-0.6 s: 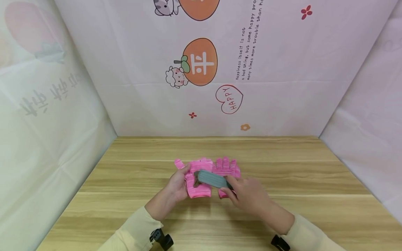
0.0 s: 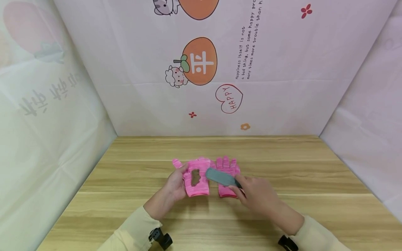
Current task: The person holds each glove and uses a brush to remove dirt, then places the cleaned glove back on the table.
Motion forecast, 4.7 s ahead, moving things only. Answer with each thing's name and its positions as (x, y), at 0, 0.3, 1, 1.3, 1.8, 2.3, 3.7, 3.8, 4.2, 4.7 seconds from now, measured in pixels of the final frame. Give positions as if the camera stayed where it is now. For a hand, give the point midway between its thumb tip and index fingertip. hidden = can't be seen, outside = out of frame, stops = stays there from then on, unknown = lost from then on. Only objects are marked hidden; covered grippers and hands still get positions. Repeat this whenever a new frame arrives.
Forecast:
gray-green cleaning brush: (225, 179) (220, 174) (210, 176) (214, 177) (219, 177) (222, 175) (218, 185) (219, 184) (224, 182) (215, 177)
right hand: (237, 187) (234, 183) (223, 183) (226, 185) (231, 185) (236, 185) (227, 188) (230, 190) (237, 189) (230, 187)

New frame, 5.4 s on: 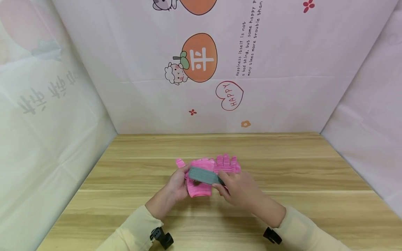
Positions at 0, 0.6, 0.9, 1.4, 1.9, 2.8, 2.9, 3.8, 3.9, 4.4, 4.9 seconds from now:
gray-green cleaning brush: (208, 177) (214, 177) (215, 176) (220, 173) (216, 175) (217, 181) (218, 181) (220, 177) (217, 178) (214, 181) (218, 179)
right hand: (221, 185) (228, 185) (229, 183) (232, 181) (231, 185) (228, 186) (231, 188) (234, 186) (230, 186) (225, 185) (229, 184)

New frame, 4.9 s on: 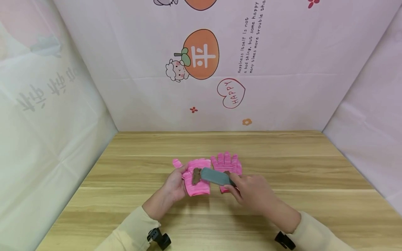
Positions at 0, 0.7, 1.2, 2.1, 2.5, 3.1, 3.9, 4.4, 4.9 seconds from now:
gray-green cleaning brush: (220, 178) (220, 173) (207, 178) (213, 180) (220, 177) (207, 179) (214, 180) (219, 181) (212, 181)
right hand: (231, 182) (235, 183) (220, 184) (226, 187) (234, 185) (221, 186) (227, 187) stops

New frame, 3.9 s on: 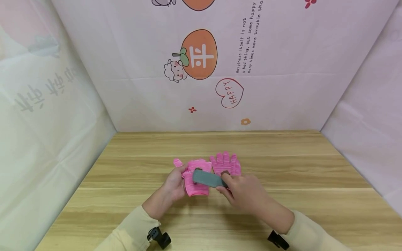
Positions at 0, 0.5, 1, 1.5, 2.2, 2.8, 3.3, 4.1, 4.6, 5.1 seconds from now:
brown dirt clump: (197, 172) (198, 177) (199, 170) (198, 170) (200, 172) (195, 183) (197, 184) (200, 187) (202, 188) (215, 203)

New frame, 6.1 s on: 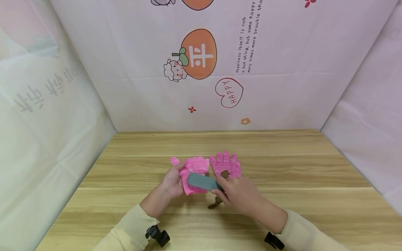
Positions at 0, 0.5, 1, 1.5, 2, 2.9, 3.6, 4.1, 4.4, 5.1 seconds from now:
pink knit glove: (194, 175) (192, 174) (190, 173) (194, 176) (195, 176) (194, 174) (189, 168) (184, 163) (183, 161) (186, 157)
gray-green cleaning brush: (207, 183) (211, 188) (215, 182) (207, 169) (203, 175) (207, 183) (216, 185) (223, 187) (226, 187) (227, 190)
left hand: (194, 161) (193, 161) (191, 160) (197, 160) (196, 161) (195, 161) (190, 156) (183, 150) (183, 148) (186, 145)
right hand: (220, 190) (226, 195) (227, 188) (219, 178) (212, 175) (219, 190) (230, 193) (237, 195) (240, 195) (242, 198)

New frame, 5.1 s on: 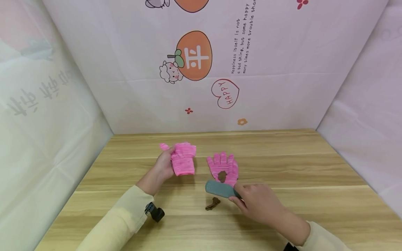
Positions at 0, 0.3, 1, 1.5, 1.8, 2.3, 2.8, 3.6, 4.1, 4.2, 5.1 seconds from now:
pink knit glove: (183, 158) (184, 158) (188, 162) (188, 166) (187, 166) (185, 166) stops
gray-green cleaning brush: (224, 190) (226, 193) (225, 193) (225, 194) (225, 193) (225, 194) (225, 194) (234, 187) (241, 183) (243, 183) (249, 182)
left hand: (183, 146) (185, 147) (188, 151) (188, 155) (188, 157) (184, 157) (180, 156) (189, 153) (204, 159) (207, 160) (216, 174)
right hand: (239, 198) (239, 200) (239, 201) (239, 200) (239, 201) (239, 201) (240, 201) (249, 196) (256, 193) (258, 192) (263, 192)

